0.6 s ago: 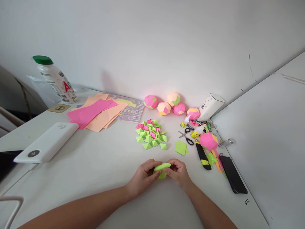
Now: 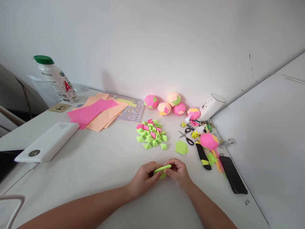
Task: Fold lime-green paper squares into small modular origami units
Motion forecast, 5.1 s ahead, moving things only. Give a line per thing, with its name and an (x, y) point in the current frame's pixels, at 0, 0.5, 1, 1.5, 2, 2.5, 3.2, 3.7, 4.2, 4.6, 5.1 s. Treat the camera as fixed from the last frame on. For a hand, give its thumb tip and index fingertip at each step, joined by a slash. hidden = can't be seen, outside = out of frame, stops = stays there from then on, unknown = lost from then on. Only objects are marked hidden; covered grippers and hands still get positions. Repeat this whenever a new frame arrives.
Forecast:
lime-green paper square: (163, 170) (162, 172) (163, 174) stops
left hand: (162, 172)/(167, 170) (162, 172)/(166, 172) (161, 171)/(167, 167) (163, 171)/(171, 168) (163, 171)/(171, 170) (163, 171)/(171, 172) (162, 171)/(167, 178) (162, 170)/(167, 175) (163, 170)/(166, 177) (162, 171)/(166, 176) (162, 169)/(163, 174)
right hand: (164, 172)/(166, 166) (165, 170)/(167, 171) (165, 170)/(169, 171) (165, 171)/(168, 167) (165, 171)/(167, 167) (165, 171)/(167, 170) (167, 167)/(171, 169) (166, 170)/(168, 168) (168, 167)/(171, 168) (165, 173)/(165, 169) (166, 169)/(165, 168)

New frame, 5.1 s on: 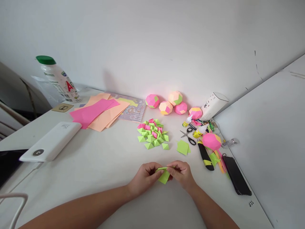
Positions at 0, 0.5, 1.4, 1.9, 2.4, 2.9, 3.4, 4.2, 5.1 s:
left hand: (164, 169)/(165, 174) (165, 168)/(169, 175) (162, 168)/(158, 172) (164, 172)/(161, 177) (163, 172)/(158, 176) (161, 163)/(162, 171) (162, 167)/(162, 161) (164, 169)/(162, 159) (162, 172)/(167, 164)
right hand: (168, 169)/(167, 168) (167, 170)/(166, 169) (168, 169)/(167, 170) (166, 172)/(165, 174) (172, 166)/(173, 169) (167, 169)/(168, 172) stops

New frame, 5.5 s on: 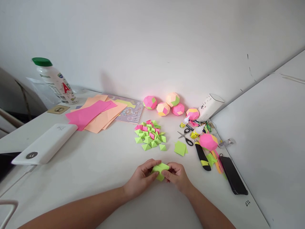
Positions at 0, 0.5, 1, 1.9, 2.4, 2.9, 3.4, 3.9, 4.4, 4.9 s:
left hand: (160, 171)/(163, 163) (160, 174)/(165, 167) (161, 174)/(166, 178) (162, 174)/(168, 175) (163, 174)/(171, 172) (162, 175)/(170, 172) (162, 175)/(171, 170) (162, 174)/(171, 171) (161, 174)/(169, 170) (161, 175)/(166, 176)
right hand: (163, 171)/(166, 175) (163, 172)/(166, 176) (164, 171)/(166, 165) (165, 169)/(163, 168) (167, 167)/(163, 166) (166, 167)/(164, 166) (167, 168)/(165, 166) (166, 167)/(165, 167) (166, 168)/(166, 170) (166, 169)/(168, 170)

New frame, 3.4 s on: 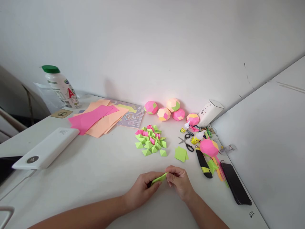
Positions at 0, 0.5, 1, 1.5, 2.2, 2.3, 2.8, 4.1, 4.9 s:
lime-green paper square: (160, 178) (160, 178) (159, 179) (159, 179) (161, 176) (160, 177) (160, 181) (160, 184) (158, 184)
left hand: (161, 182)/(171, 176) (162, 181)/(171, 178) (161, 181)/(169, 177) (161, 182)/(166, 183) (162, 179)/(164, 184) (162, 180)/(162, 188) (161, 178)/(159, 183) (161, 176)/(156, 182) (158, 171)/(157, 179)
right hand: (167, 174)/(165, 173) (166, 174)/(165, 173) (166, 174)/(166, 177) (166, 176)/(168, 177) (170, 174)/(168, 173) (165, 179)/(167, 164) (164, 179)/(165, 180) (164, 178)/(160, 180) (164, 177)/(161, 180)

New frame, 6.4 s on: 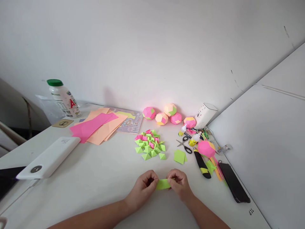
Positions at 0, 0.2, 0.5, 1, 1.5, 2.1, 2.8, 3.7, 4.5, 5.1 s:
left hand: (159, 178)/(155, 184) (158, 175)/(157, 179) (160, 175)/(157, 180) (157, 174)/(157, 178) (161, 182)/(163, 181) (159, 182)/(165, 174) (160, 181)/(166, 177) (161, 182)/(166, 181) (162, 181)/(164, 179) (162, 178)/(161, 180)
right hand: (168, 179)/(170, 183) (169, 176)/(170, 179) (165, 176)/(165, 179) (164, 177)/(167, 181) (164, 177)/(169, 182) (162, 182)/(165, 185) (163, 180)/(168, 177) (165, 178)/(166, 179) (164, 179)/(162, 177) (163, 180)/(161, 180)

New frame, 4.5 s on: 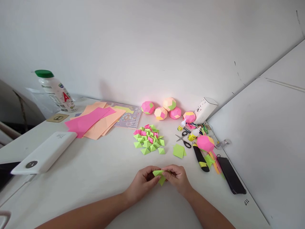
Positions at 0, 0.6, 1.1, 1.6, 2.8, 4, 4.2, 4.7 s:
left hand: (162, 175)/(163, 173) (161, 173)/(160, 174) (161, 173)/(160, 178) (160, 173)/(158, 176) (158, 171)/(156, 174) (158, 170)/(155, 175) (159, 171)/(155, 176) (155, 165)/(153, 170)
right hand: (163, 173)/(161, 171) (163, 174)/(160, 174) (162, 174)/(160, 177) (162, 175)/(159, 175) (163, 174)/(163, 178) (165, 172)/(168, 175) (163, 174)/(165, 176) (166, 170)/(168, 173)

